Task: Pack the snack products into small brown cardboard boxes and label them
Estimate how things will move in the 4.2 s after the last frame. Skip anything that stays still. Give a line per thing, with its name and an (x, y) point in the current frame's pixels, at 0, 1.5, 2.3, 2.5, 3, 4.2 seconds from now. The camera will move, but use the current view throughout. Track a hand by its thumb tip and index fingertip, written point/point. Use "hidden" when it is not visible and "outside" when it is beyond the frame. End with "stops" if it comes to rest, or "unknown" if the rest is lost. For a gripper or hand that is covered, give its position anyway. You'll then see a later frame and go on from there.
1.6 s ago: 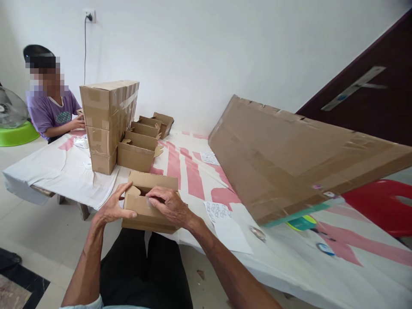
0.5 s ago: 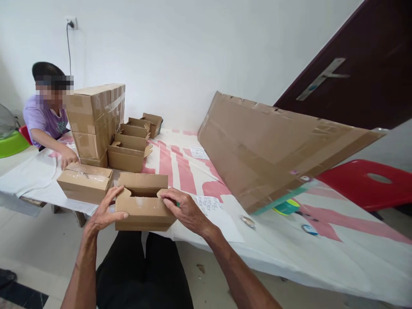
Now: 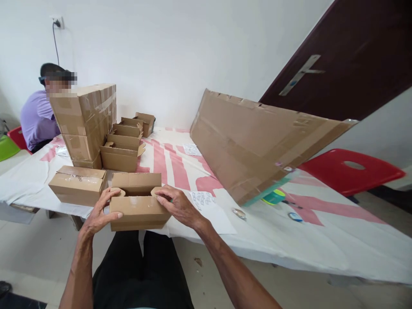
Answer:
small brown cardboard box: (138, 203) (139, 204) (139, 207) (139, 207) (137, 208) (143, 224)
left hand: (121, 214)/(120, 194) (121, 218)/(117, 189) (120, 228)/(115, 192) (120, 230)/(115, 193) (121, 232)/(117, 195) (121, 236)/(117, 200)
right hand: (159, 196)/(153, 198) (167, 206)/(161, 205) (161, 208)/(154, 206) (160, 210)/(152, 207) (141, 222)/(139, 214) (151, 261)/(140, 259)

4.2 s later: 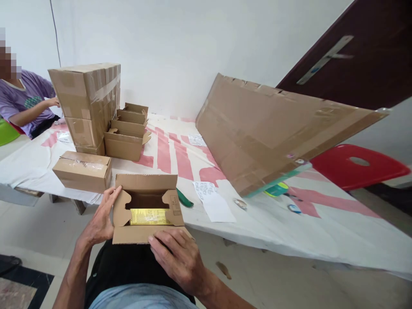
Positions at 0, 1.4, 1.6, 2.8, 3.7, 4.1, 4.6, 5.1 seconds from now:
small brown cardboard box: (148, 210) (143, 199) (148, 194) (172, 228) stops
yellow snack box: (149, 216) (146, 189) (165, 165) (136, 180) (135, 175) (135, 176) (134, 177) (132, 156)
left hand: (126, 221)/(122, 186) (129, 216)/(121, 178) (128, 203)/(121, 169) (115, 178)/(114, 168) (121, 182)/(118, 175) (121, 183)/(119, 176) (119, 184)/(118, 177) (114, 165)/(117, 159)
right hand: (157, 244)/(146, 242) (155, 196)/(149, 188) (176, 159)/(167, 146) (168, 175)/(157, 161) (151, 168)/(147, 156) (151, 167)/(145, 157) (152, 169)/(146, 157) (152, 159)/(148, 145)

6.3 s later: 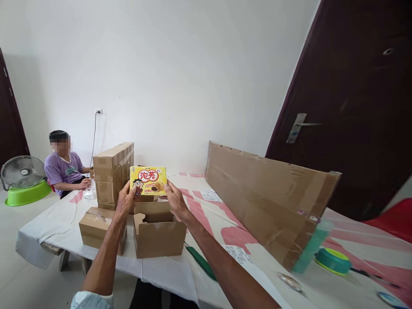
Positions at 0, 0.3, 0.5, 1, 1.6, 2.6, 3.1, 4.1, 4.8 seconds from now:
small brown cardboard box: (160, 231) (160, 231) (160, 231) (162, 230) (172, 247) (168, 266) (168, 263) (165, 249) (164, 253)
yellow snack box: (148, 181) (151, 171) (156, 169) (188, 184) (199, 204) (147, 207) (148, 204) (149, 195) (149, 195)
left hand: (139, 185)/(138, 182) (139, 177)/(137, 169) (139, 178)/(136, 164) (150, 221)/(146, 201) (147, 260)/(153, 244) (141, 272)/(149, 249) (139, 263)/(140, 243) (147, 267)/(137, 227) (148, 275)/(139, 241)
right hand: (163, 182)/(158, 177) (169, 174)/(163, 165) (172, 176)/(167, 165) (195, 196)/(196, 190) (204, 216)/(210, 215) (153, 215)/(157, 211) unknown

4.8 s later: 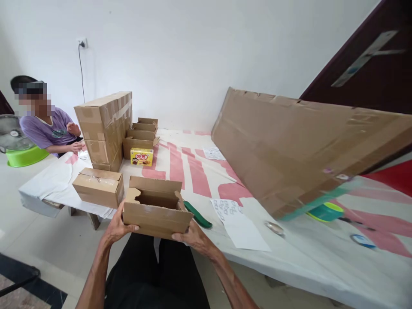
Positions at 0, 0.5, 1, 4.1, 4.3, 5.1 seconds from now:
small brown cardboard box: (156, 209) (161, 199) (159, 187) (141, 150) (139, 153) (139, 153)
small brown cardboard box: (99, 187) (99, 187) (99, 187) (99, 187) (99, 187) (107, 189)
green utility knife: (198, 215) (198, 215) (198, 215) (198, 215) (193, 205) (188, 207)
left hand: (140, 227)/(132, 199) (136, 213)/(129, 199) (137, 220)/(139, 216) (149, 161)/(146, 165) (155, 168)/(151, 164) (95, 177)/(90, 175)
right hand: (173, 234)/(174, 203) (173, 221)/(176, 197) (169, 205)/(169, 189) (189, 190)/(187, 186) (196, 207)/(196, 202) (192, 212)/(192, 208)

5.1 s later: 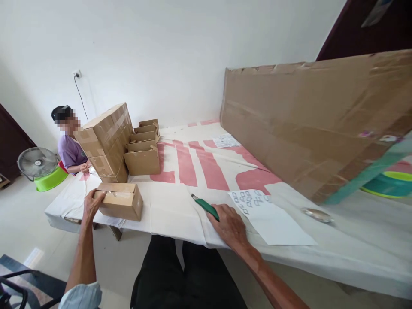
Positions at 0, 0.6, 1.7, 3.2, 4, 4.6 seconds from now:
small brown cardboard box: (119, 201) (160, 211) (169, 220) (165, 220) stops
green utility knife: (205, 207) (207, 208) (209, 213) (214, 224) (204, 209) (189, 203)
left hand: (105, 191)/(100, 190) (140, 216)/(135, 191) (146, 235)/(135, 214) (146, 239)/(138, 213) (145, 243)/(138, 212) (144, 243)/(137, 211)
right hand: (211, 213)/(210, 208) (211, 213)/(210, 208) (209, 211)/(210, 208) (183, 219)/(185, 207) (204, 212)/(209, 210) (189, 200)/(191, 204)

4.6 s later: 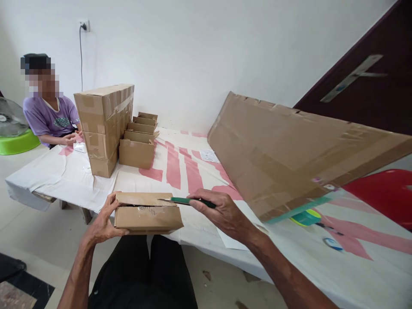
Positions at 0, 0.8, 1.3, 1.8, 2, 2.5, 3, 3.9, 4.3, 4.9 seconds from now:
small brown cardboard box: (147, 213) (147, 212) (147, 209) (150, 207) (151, 206) (150, 208) (150, 200) (155, 205) stops
green utility knife: (188, 202) (170, 198) (213, 190) (190, 210) (188, 220) stops
left hand: (128, 232)/(128, 199) (128, 230)/(126, 197) (129, 227)/(125, 191) (131, 224)/(124, 184) (133, 223)/(124, 183) (134, 218)/(127, 187) (133, 215)/(126, 182) (134, 226)/(126, 189) (135, 227)/(127, 189) (125, 221)/(129, 206)
right hand: (190, 199)/(187, 203) (165, 195)/(175, 201) (208, 190)/(206, 192) (193, 198)/(188, 199) (173, 204)/(169, 199) (171, 206)/(168, 203) (176, 217)/(169, 219) (180, 232)/(176, 216) (156, 218)/(150, 215) (145, 217)/(151, 220)

